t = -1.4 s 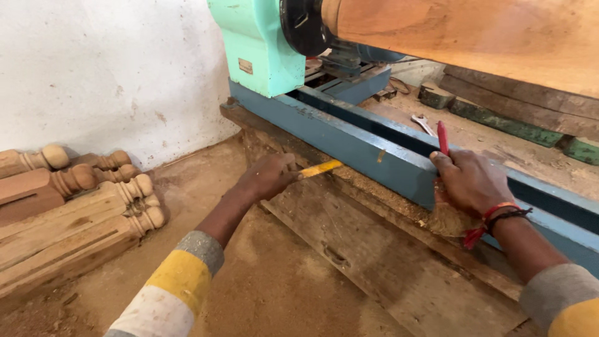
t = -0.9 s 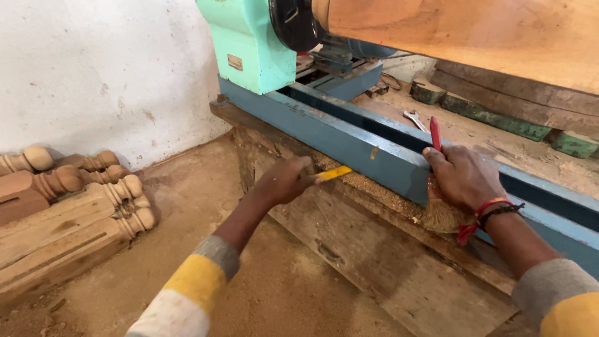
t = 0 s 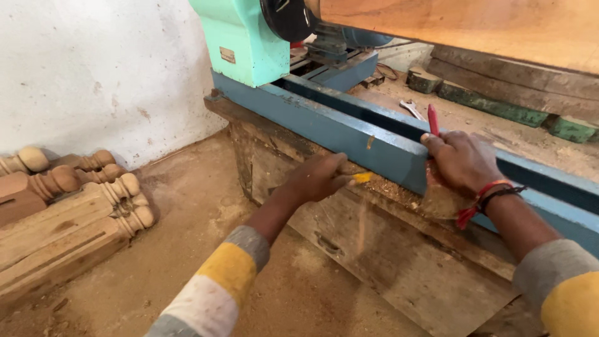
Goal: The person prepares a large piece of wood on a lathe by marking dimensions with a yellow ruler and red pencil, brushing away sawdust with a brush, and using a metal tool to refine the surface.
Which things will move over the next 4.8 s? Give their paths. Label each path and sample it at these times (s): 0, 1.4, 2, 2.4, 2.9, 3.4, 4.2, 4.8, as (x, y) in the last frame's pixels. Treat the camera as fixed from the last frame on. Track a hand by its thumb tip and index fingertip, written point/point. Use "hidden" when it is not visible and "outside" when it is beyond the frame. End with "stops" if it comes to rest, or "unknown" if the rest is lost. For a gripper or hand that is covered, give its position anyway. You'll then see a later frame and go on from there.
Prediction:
yellow and black saw blade: (356, 179) (416, 214) (399, 246) (358, 219) (384, 209) (460, 236) (429, 266) (521, 266)
red-handled paintbrush: (437, 161) (506, 192) (510, 192) (507, 192) (505, 188) (507, 190) (510, 189) (526, 183)
left hand: (356, 180)/(342, 171) (406, 215)/(387, 206) (395, 250)/(383, 240) (357, 220)/(353, 215) (381, 206)/(365, 211) (472, 236)/(449, 229) (431, 266)/(415, 259) (511, 254)/(496, 249)
right hand: (425, 135)/(431, 159) (494, 161)/(508, 188) (497, 160)/(508, 189) (494, 161)/(507, 187) (492, 158)/(503, 187) (495, 159)/(504, 185) (500, 158)/(503, 183) (513, 150)/(518, 175)

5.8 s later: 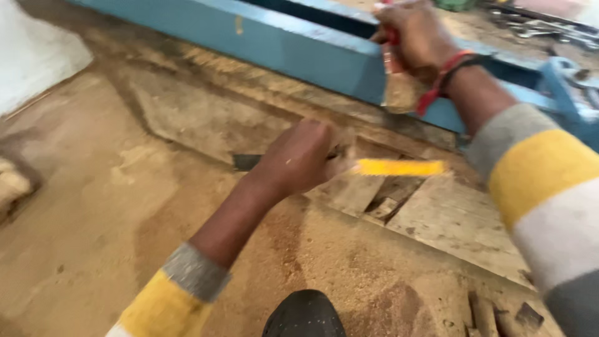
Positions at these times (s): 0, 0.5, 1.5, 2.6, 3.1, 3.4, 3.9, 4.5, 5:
yellow and black saw blade: (351, 166) (290, 152) (373, 93) (367, 113) (396, 163) (414, 146) (491, 101) (424, 88) (386, 80)
red-handled paintbrush: (394, 51) (370, 32) outside (457, 121) (422, 139) (427, 141) (366, 136) (141, 84) (35, 5)
left hand: (353, 162)/(343, 158) (300, 160)/(288, 147) (378, 101)/(360, 113) (373, 119)/(356, 128) (406, 152)/(404, 186) (422, 171)/(405, 173) (397, 148)/(330, 61) (155, 73)/(134, 65) (60, 1)/(55, 7)
right hand: (380, 12)/(382, 38) outside/(367, 30) outside (445, 114)/(442, 130) (422, 125)/(407, 141) (404, 127)/(405, 139) (497, 26)/(487, 55) (425, 30)/(418, 65) (379, 15)/(376, 57)

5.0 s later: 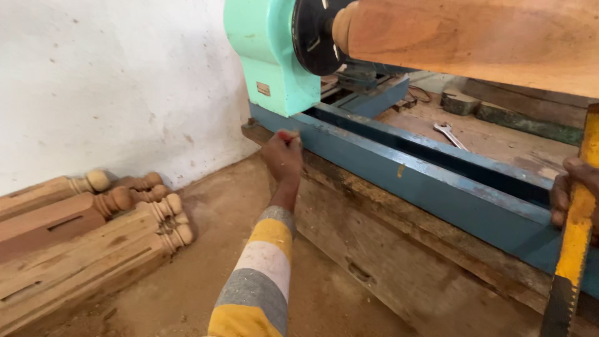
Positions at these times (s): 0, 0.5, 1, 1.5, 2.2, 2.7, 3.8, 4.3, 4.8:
yellow and black saw blade: (577, 229) (586, 226) (589, 229) (595, 230) outside outside outside outside outside
red-handled paintbrush: (285, 138) (382, 193) (436, 219) (482, 224) (571, 276) outside outside outside outside
left hand: (299, 136)/(295, 139) (395, 195)/(389, 193) (447, 225)/(440, 224) (503, 227)/(487, 225) (577, 297)/(575, 291) outside outside outside outside
right hand: (569, 163)/(561, 201) (584, 159)/(573, 196) (581, 159)/(569, 194) (592, 158)/(581, 194) outside outside outside outside outside

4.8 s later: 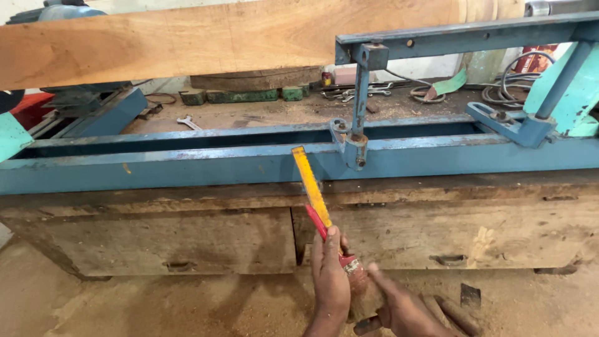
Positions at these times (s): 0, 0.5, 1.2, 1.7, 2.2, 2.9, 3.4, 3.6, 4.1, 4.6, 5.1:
yellow and black saw blade: (329, 234) (362, 213) (280, 118) (286, 113) (286, 117) (288, 119) (291, 119) stops
red-handled paintbrush: (343, 256) (375, 245) (483, 82) (461, 106) (451, 104) (426, 105) (390, 110) (379, 107) (359, 111) (365, 112) (389, 113)
left hand: (330, 233)/(341, 234) (377, 228)/(376, 209) (288, 116)/(285, 96) (299, 110)/(288, 106) (300, 112)/(288, 110) (301, 112)/(289, 111) (306, 116)/(293, 119) stops
right hand: (374, 266)/(358, 273) (373, 252)/(364, 242) (476, 89)/(477, 80) (454, 106)/(460, 111) (440, 106)/(459, 110) (409, 106)/(432, 119) (381, 108)/(390, 121) (375, 104)/(378, 115) (354, 101)/(362, 116) (353, 105)/(359, 119) (376, 112)/(396, 126)

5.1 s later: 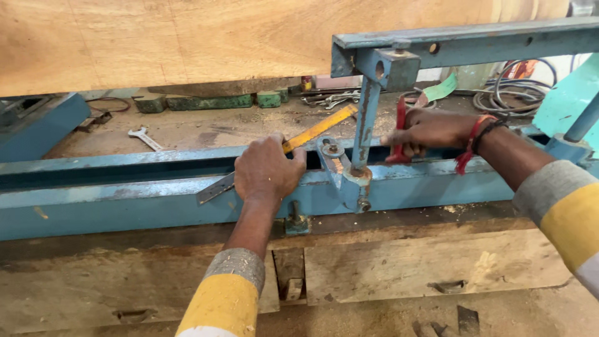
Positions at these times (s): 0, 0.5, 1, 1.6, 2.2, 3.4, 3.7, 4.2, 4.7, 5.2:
yellow and black saw blade: (281, 151) (281, 151) (284, 150) (283, 148) (281, 148) (280, 146) (276, 145) (282, 149) (284, 149) (286, 162)
red-handled paintbrush: (399, 140) (413, 131) (448, 130) (469, 132) (477, 131) (505, 223) (507, 218) (468, 115) (443, 149) (442, 147)
left hand: (301, 149)/(281, 151) (300, 148)/(280, 150) (303, 150)/(282, 151) (303, 148)/(283, 148) (304, 147)/(283, 149) (300, 144)/(279, 147) (297, 143)/(277, 146) (303, 146)/(283, 146) (307, 150)/(285, 149) (307, 161)/(295, 149)
right hand: (384, 139)/(406, 156) (405, 120)/(419, 140) (439, 123)/(463, 139) (458, 124)/(486, 131) (469, 126)/(502, 135) (499, 226)/(495, 215) (496, 223)/(488, 212) (495, 101)/(489, 112) (441, 185)/(455, 139) (322, 144)/(313, 119)

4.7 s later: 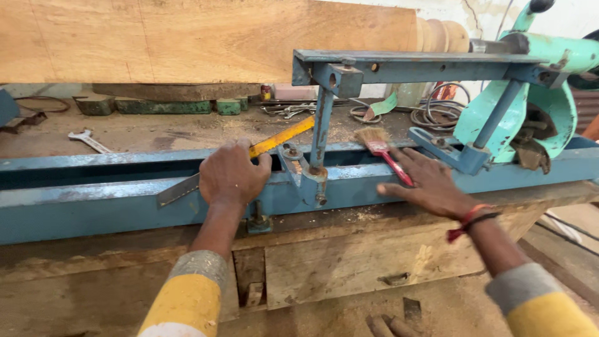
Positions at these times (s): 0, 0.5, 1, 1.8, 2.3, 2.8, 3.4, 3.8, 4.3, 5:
yellow and black saw blade: (245, 154) (247, 166) (253, 160) (472, 261) (508, 254) (462, 223) (452, 211) (448, 203) (412, 203) (378, 207)
left hand: (267, 155)/(246, 155) (267, 165)/(255, 155) (276, 167)/(257, 143) (284, 171)/(261, 131) (284, 172)/(259, 137) (284, 169)/(258, 138) (283, 169)/(254, 138) (282, 170)/(254, 139) (280, 171)/(252, 139) (277, 173)/(249, 139)
right hand: (383, 184)/(393, 146) (280, 149)/(272, 127) (286, 164)/(295, 147) (498, 300)/(507, 276) (536, 291)/(543, 276) (483, 247)/(478, 227) (497, 252)/(495, 239) (468, 232)/(473, 223) (431, 226)/(436, 217) (393, 222)/(395, 213)

